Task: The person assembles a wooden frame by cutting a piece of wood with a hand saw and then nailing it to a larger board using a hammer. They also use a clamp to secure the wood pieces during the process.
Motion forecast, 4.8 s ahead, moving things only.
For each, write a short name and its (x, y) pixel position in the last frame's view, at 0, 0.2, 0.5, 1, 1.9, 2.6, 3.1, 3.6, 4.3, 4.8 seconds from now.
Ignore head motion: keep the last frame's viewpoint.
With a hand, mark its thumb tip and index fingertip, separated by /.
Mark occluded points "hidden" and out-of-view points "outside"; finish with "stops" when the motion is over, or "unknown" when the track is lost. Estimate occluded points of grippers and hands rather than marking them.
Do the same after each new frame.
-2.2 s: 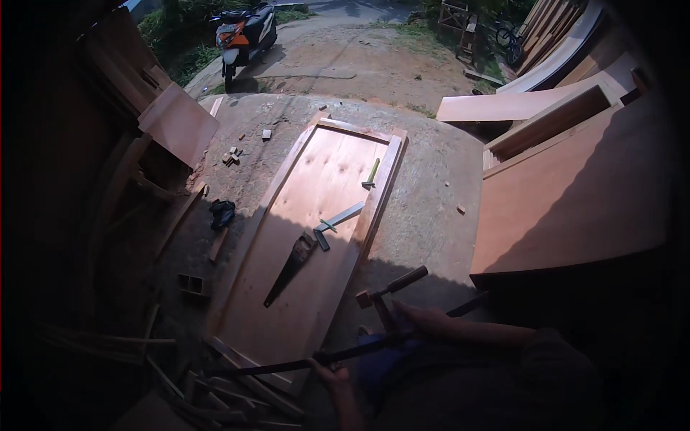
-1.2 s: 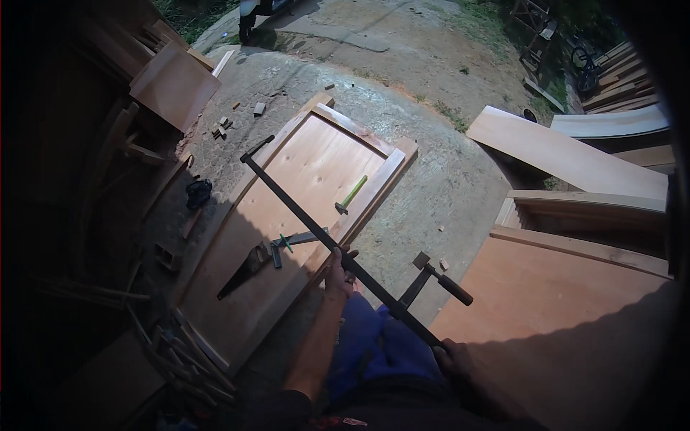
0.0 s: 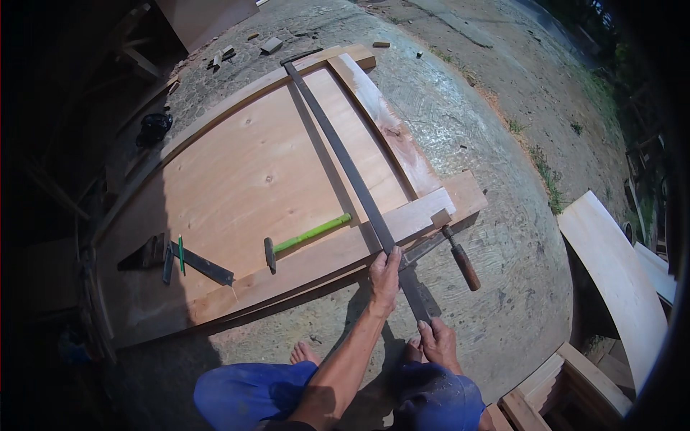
long metal bar clamp: (369, 205) (365, 204) (366, 204) (365, 203) (373, 218) stops
left hand: (395, 248)/(404, 255) (391, 244)/(398, 251) (390, 240)/(396, 251) (388, 239)/(394, 247) (387, 255)/(396, 261) (390, 255)/(395, 265) (385, 255)/(390, 266) (387, 255)/(393, 267) (390, 255)/(395, 267) (387, 260)/(392, 269)
right hand: (421, 324)/(428, 334) (415, 316)/(422, 325) (412, 315)/(418, 322) (413, 311)/(416, 319) (414, 327)/(420, 338) (416, 332)/(417, 342) (444, 309)/(460, 300) (451, 297)/(459, 286) (434, 281)/(447, 255) (432, 283)/(435, 268)

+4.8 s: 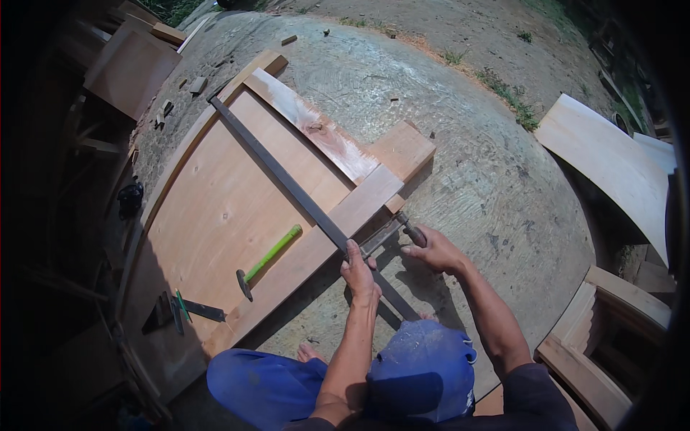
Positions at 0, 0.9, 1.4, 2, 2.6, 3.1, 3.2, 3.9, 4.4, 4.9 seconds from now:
long metal bar clamp: (316, 213) (319, 215) (318, 213) (320, 211) (292, 190) (300, 197) stops
green-handled hammer: (265, 259) (265, 259) (265, 259) (265, 259) (265, 259) (271, 246) (259, 233) (410, 128) (401, 146) (406, 140)
left hand: (349, 245)/(360, 252) (351, 241)/(363, 252) (353, 241)/(363, 248) (359, 239)/(369, 246) (332, 251)/(332, 244) (411, 236)/(415, 228) (401, 226)/(407, 220) (322, 213)/(327, 211) (309, 219)/(315, 216) (346, 195)/(353, 195)
right hand: (406, 252)/(408, 235) (411, 255)/(413, 236) (408, 254)/(417, 236) (419, 243)/(423, 226) (278, 255)/(273, 249) (263, 255)/(266, 250) (258, 240)/(261, 234) (425, 132)/(426, 132) (411, 144)/(410, 142) (417, 138)/(416, 135)

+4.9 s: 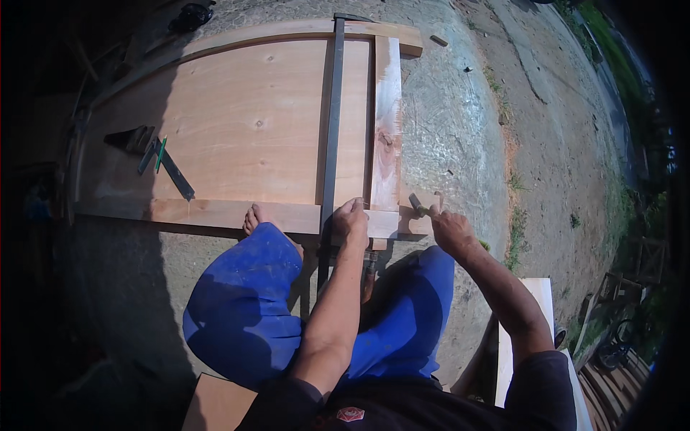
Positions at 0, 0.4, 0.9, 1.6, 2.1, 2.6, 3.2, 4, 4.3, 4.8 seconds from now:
green-handled hammer: (431, 213) (425, 172) (367, 178) (358, 171) (367, 181) (375, 179) (366, 156) (365, 128) (361, 142) (378, 194)
left hand: (359, 197)/(363, 200) (367, 203)/(370, 206) (372, 203)/(378, 210) (370, 203)/(375, 209) (375, 206)/(377, 207) (386, 214)/(378, 204) (324, 183)/(318, 176) (325, 191)/(320, 183) stops
right hand: (438, 220)/(440, 215) (439, 184)/(433, 169) (385, 179)/(370, 174) (376, 172)/(354, 167) (387, 178)/(366, 177) (389, 181)/(369, 177) (384, 163)/(366, 152) (385, 141)/(372, 123) (380, 153)/(368, 137) (394, 196)/(371, 184)

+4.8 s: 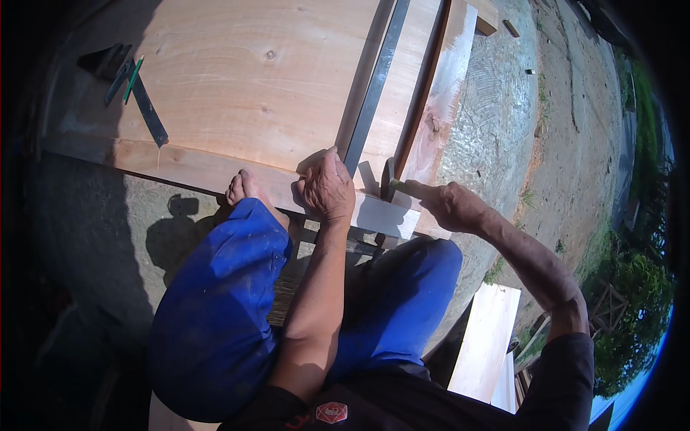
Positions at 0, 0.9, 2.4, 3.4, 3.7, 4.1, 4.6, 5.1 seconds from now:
green-handled hammer: (404, 187) (405, 175) (436, 175) (443, 210) (437, 203) (439, 200) (442, 202) (461, 177)
left hand: (338, 161)/(333, 150) (334, 156)/(331, 148) (399, 179)/(404, 175) (398, 193)/(400, 188) (393, 190)/(396, 185) (394, 191)/(394, 190) (401, 192)/(400, 188) (403, 188)/(398, 183)
right hand: (422, 196)/(400, 174) (428, 191)/(411, 165) (418, 194)/(411, 203) (443, 243)/(455, 213) (441, 240)/(449, 207) (449, 235)/(449, 201) (453, 228)/(455, 196) (469, 207)/(468, 184)

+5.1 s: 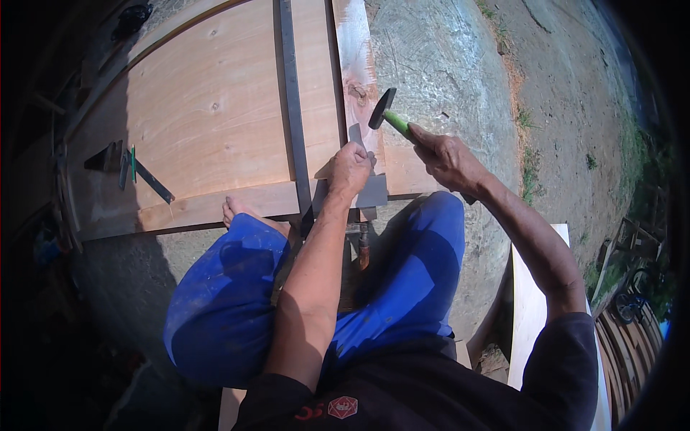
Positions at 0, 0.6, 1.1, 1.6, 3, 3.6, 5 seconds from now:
green-handled hammer: (400, 125) (406, 95) (400, 108) (398, 156) (412, 91) (405, 104) (432, 179)
left hand: (371, 162)/(364, 159) (370, 162)/(366, 159) (337, 158)/(333, 155) (345, 158)/(342, 146) (340, 160)/(337, 153) (339, 161)/(337, 155) (302, 131)/(299, 112)
right hand: (421, 149)/(414, 128) (421, 119)/(415, 95) (423, 129)/(412, 108) (422, 148)/(409, 119) (430, 128)/(422, 92) (420, 162)/(408, 124) (448, 207)/(442, 184)

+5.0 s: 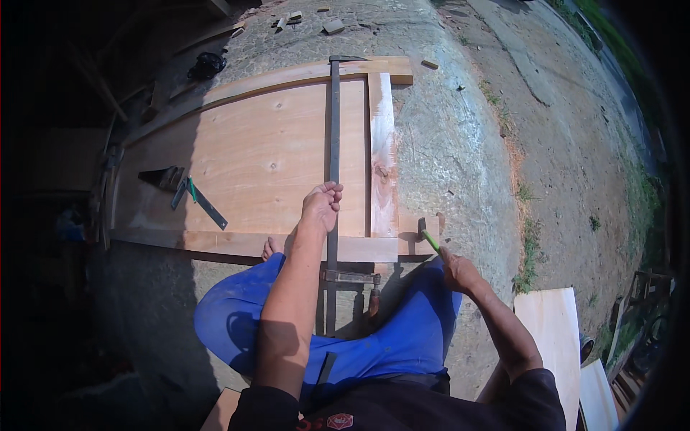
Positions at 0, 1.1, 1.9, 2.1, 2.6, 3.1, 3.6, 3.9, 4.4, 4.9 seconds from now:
green-handled hammer: (433, 244) (427, 234) (547, 360) (593, 269) (584, 102) outside outside outside outside outside
left hand: (333, 197)/(333, 183) (321, 199)/(324, 192) (204, 198)/(224, 187) (446, 52)/(443, 61) outside outside outside outside outside outside
right hand: (447, 267)/(442, 248) (435, 252)/(438, 253) (541, 368)/(533, 368) (601, 279)/(591, 281) (591, 104)/(586, 110) outside outside outside outside outside

